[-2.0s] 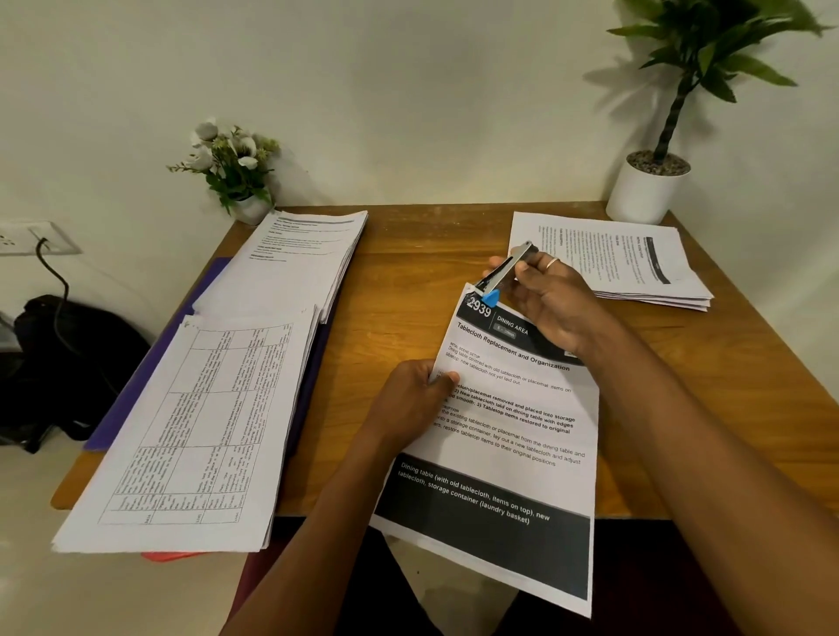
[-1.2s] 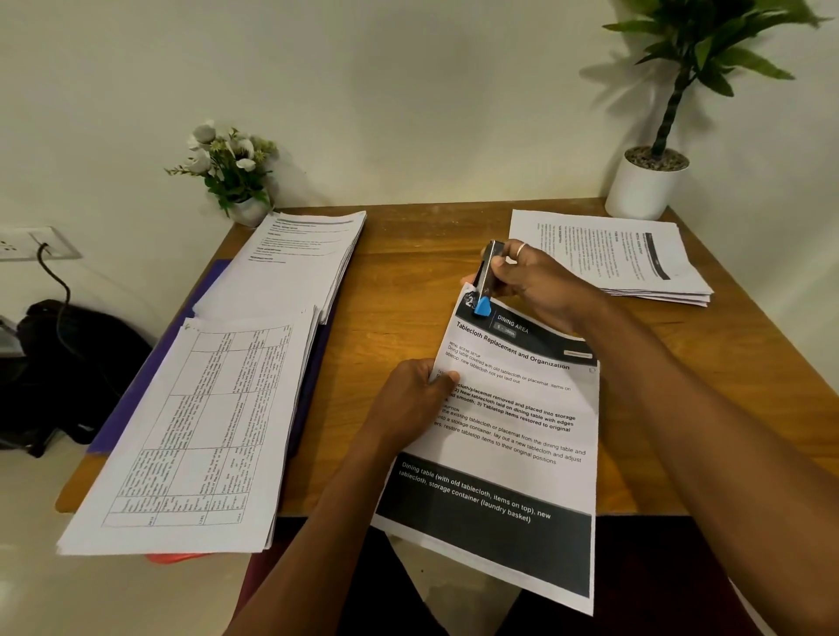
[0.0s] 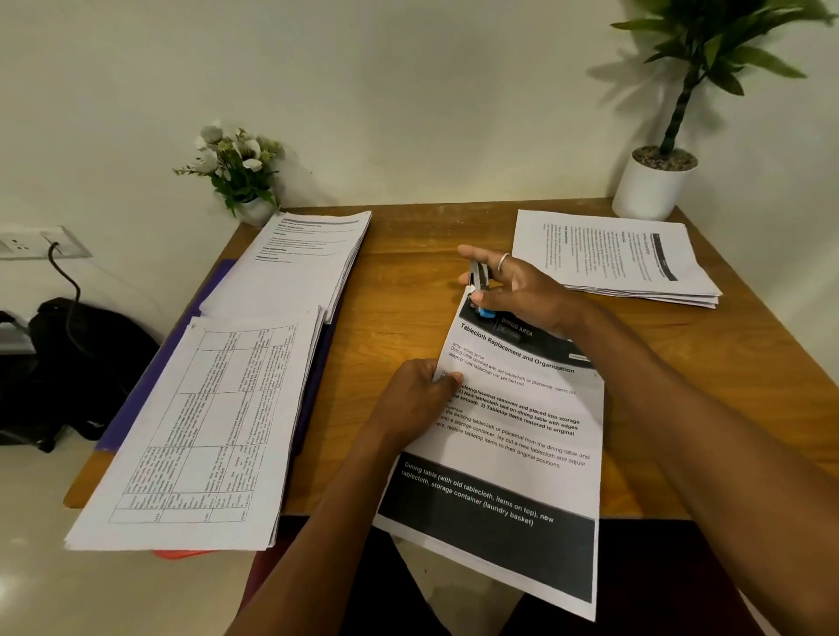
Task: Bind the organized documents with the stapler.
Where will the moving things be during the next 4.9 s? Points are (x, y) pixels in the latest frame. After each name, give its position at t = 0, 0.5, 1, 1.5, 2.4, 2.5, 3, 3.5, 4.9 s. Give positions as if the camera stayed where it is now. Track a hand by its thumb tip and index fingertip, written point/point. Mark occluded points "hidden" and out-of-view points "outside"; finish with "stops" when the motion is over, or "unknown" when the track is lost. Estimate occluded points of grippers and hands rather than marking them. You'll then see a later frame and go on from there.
document with black bands, numbered 2939: (509, 434) (509, 435) (509, 436) (508, 439) (509, 443) (510, 443) (511, 441) (510, 446) (490, 397)
left hand: (461, 373)/(468, 385) (463, 370)/(469, 383) (463, 373)/(470, 384) (464, 374)/(469, 382) (465, 375)/(469, 383) (465, 377)/(471, 383) (464, 375)/(471, 383) (466, 377)/(471, 386) (425, 353)/(435, 353)
right hand: (472, 301)/(461, 255) (472, 312)/(469, 251) (468, 296)/(475, 235) (460, 301)/(449, 255) (452, 304)/(446, 292) (454, 305)/(447, 298) (469, 315)/(461, 293) (469, 322)/(482, 309) (587, 339)/(576, 312)

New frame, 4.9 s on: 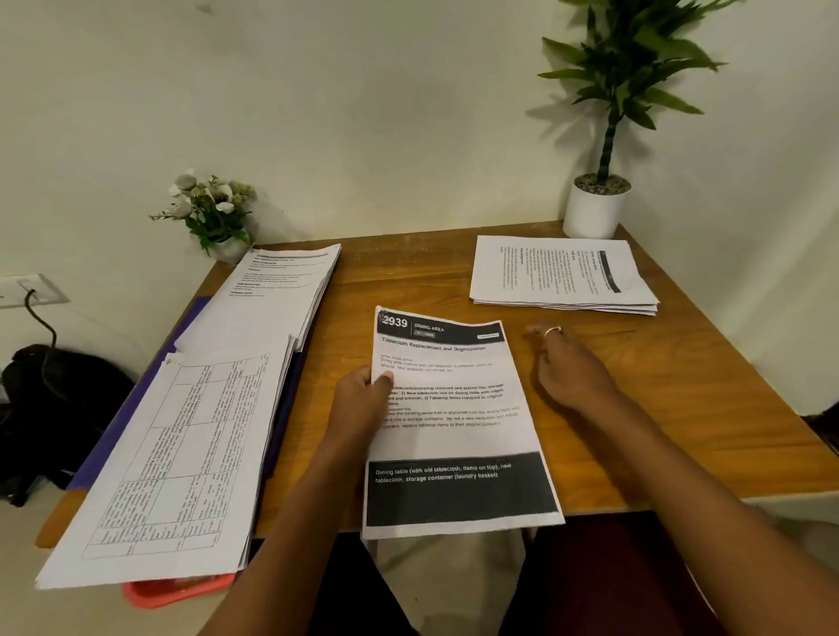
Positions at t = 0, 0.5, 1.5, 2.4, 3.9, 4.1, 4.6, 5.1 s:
small metal stapler with blue tips: hidden (547, 362) (553, 372) (566, 380) stops
document with black bands, numbered 2939: (452, 410) (438, 410) (443, 418) (443, 418) (443, 418) (437, 405) (417, 372) (393, 292)
white text document stack with thin dark header: (558, 273) (558, 273) (558, 273) (567, 264) (599, 206) (583, 218) (535, 276) (504, 292)
left hand: (390, 373)/(399, 372) (371, 355)/(355, 357) (487, 286)/(476, 282) (540, 308)/(558, 279) (509, 348)/(489, 304) (523, 528)/(497, 415) (494, 449)/(474, 380) (421, 357)/(419, 358)
right hand: (540, 351)/(530, 326) (539, 367)/(542, 349) (579, 339)/(566, 346) (585, 327)/(581, 336) (641, 251)/(645, 241) (620, 266)/(622, 258) (586, 308)/(580, 301) (561, 310)/(552, 303)

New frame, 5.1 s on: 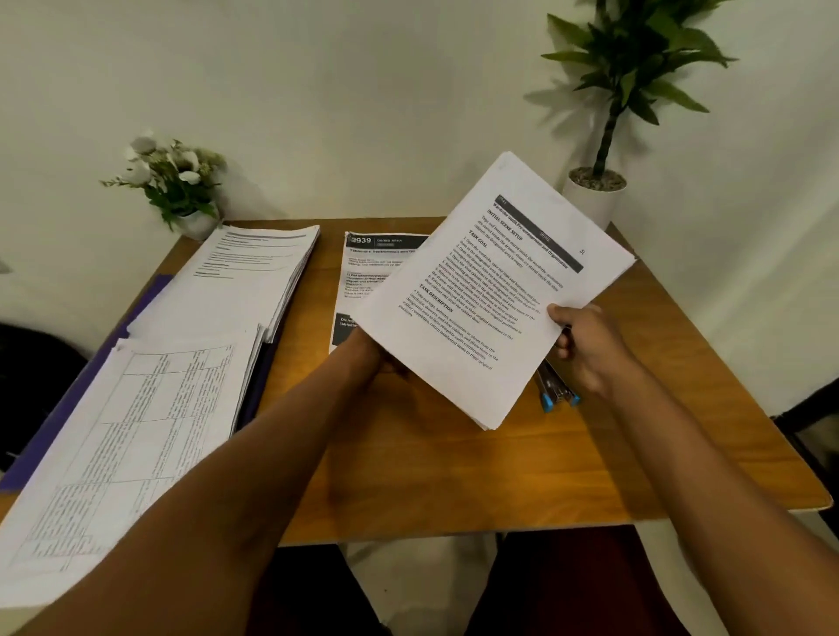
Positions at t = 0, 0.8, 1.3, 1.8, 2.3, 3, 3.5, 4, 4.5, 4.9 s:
document with black bands, numbered 2939: (374, 282) hidden hidden hidden hidden hidden (387, 253) stops
white text document stack with thin dark header: (492, 288) (422, 377) (401, 342) (408, 312) (341, 297) (399, 368) (411, 375) (413, 367) (410, 355) (410, 327)
left hand: (400, 353)/(399, 355) (382, 337)/(376, 311) (364, 333)/(365, 314) (370, 366)/(366, 348) (365, 367)/(361, 349) (291, 320)/(302, 307) (316, 350)/(316, 340) (332, 376)/(321, 364) (326, 373)/(321, 354) (348, 371)/(342, 347)
right hand: (550, 311)/(541, 303) (482, 316)/(475, 301) (455, 323)/(450, 314) (460, 354)/(460, 340) (469, 356)/(472, 325) (500, 336)/(502, 311) (503, 348)/(509, 337) (493, 364)/(496, 350) (492, 365)/(493, 352) (518, 341)/(519, 316)

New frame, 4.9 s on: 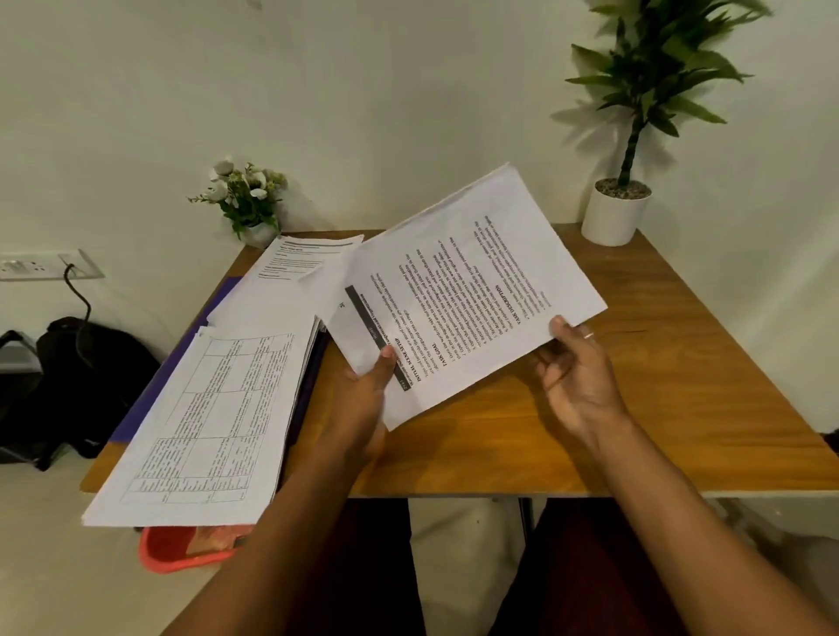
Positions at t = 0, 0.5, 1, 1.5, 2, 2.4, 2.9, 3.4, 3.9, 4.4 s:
white text document stack with thin dark header: (455, 296) (502, 274) (464, 268) (462, 291) (462, 307) (419, 267) (463, 294) (461, 310) (462, 340) (465, 335)
left hand: (396, 348)/(391, 330) (370, 311)/(344, 293) (416, 271)/(414, 260) (413, 305)/(408, 288) (424, 336)/(419, 314) (404, 324)/(398, 302) (355, 299)/(335, 284) (358, 291)/(365, 278) (385, 339)/(383, 324) (387, 349)/(378, 326)
right hand: (545, 325)/(546, 305) (515, 317)/(520, 281) (504, 282)/(505, 263) (506, 312)/(500, 299) (497, 342)/(497, 327) (529, 331)/(535, 310) (537, 331)/(539, 304) (544, 316)/(544, 285) (534, 343)/(535, 326) (536, 348)/(541, 332)

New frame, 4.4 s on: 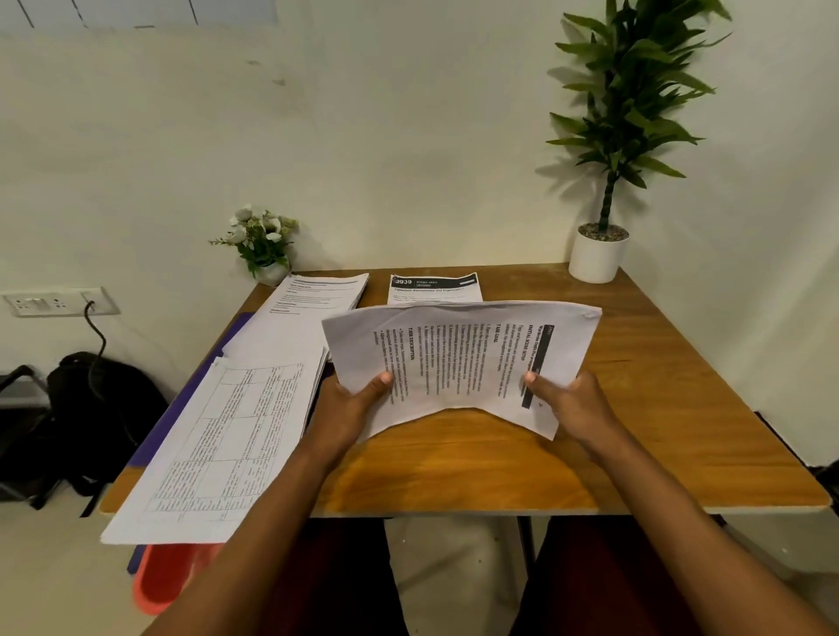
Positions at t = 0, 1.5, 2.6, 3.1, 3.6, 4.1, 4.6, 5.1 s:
small metal stapler with blue tips: (566, 394) (566, 394) (566, 394) (559, 378) (564, 364) (467, 317) (451, 326) (451, 331)
white text document stack with thin dark header: (460, 361) (470, 323) (452, 356) (434, 442) (446, 470) stops
left hand: (390, 374)/(382, 353) (406, 335)/(390, 296) (414, 321)/(415, 317) (413, 382)/(408, 382) (430, 405)/(429, 403) stops
right hand: (524, 373)/(529, 358) (506, 335)/(506, 316) (485, 380)/(481, 366) (536, 374)/(560, 373) (553, 355)/(557, 371) (457, 319)/(458, 314) (445, 330)/(442, 329) (444, 334)/(440, 335)

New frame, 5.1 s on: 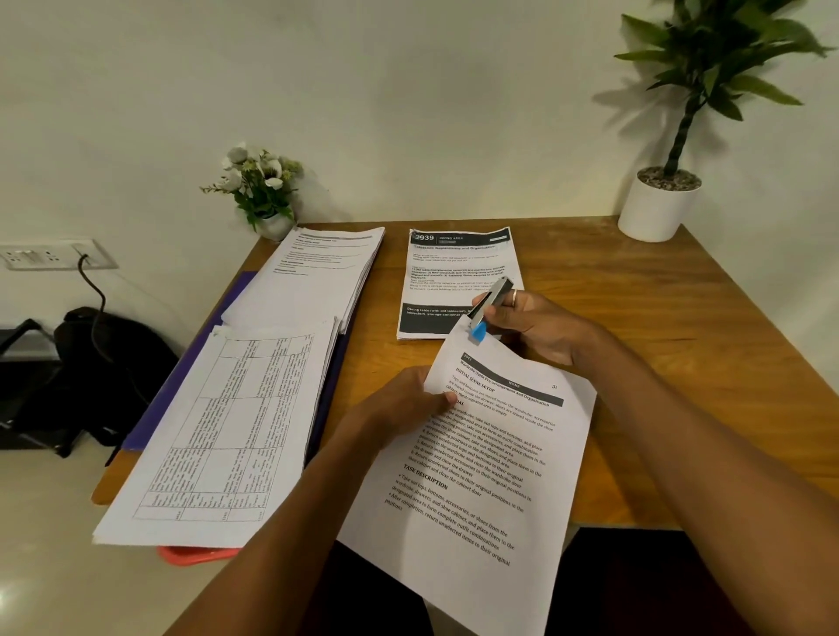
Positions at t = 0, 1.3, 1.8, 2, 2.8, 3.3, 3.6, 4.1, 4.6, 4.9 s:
small metal stapler with blue tips: (490, 309) (483, 314) (544, 299) (579, 327) (595, 348) (604, 361) stops
white text document stack with thin dark header: (480, 466) (475, 469) (478, 466) (477, 463) (475, 384) (475, 295) (463, 280) (464, 278) stops
left hand: (461, 393)/(461, 386) (460, 392)/(458, 390) (458, 394)/(458, 392) (459, 394)/(458, 391) (432, 342)/(425, 338) (412, 283)/(413, 279) (407, 273)/(404, 268) (409, 271)/(404, 273) (404, 271)/(402, 277) (411, 291)/(407, 298)
right hand: (479, 309)/(471, 307) (474, 320)/(472, 313) (535, 285)/(531, 297) (571, 317)/(584, 336) (550, 318)/(530, 331) (517, 298)/(514, 278) (508, 272)/(528, 250) (520, 274)/(520, 257) (536, 261)/(530, 261) (530, 276)/(525, 278)

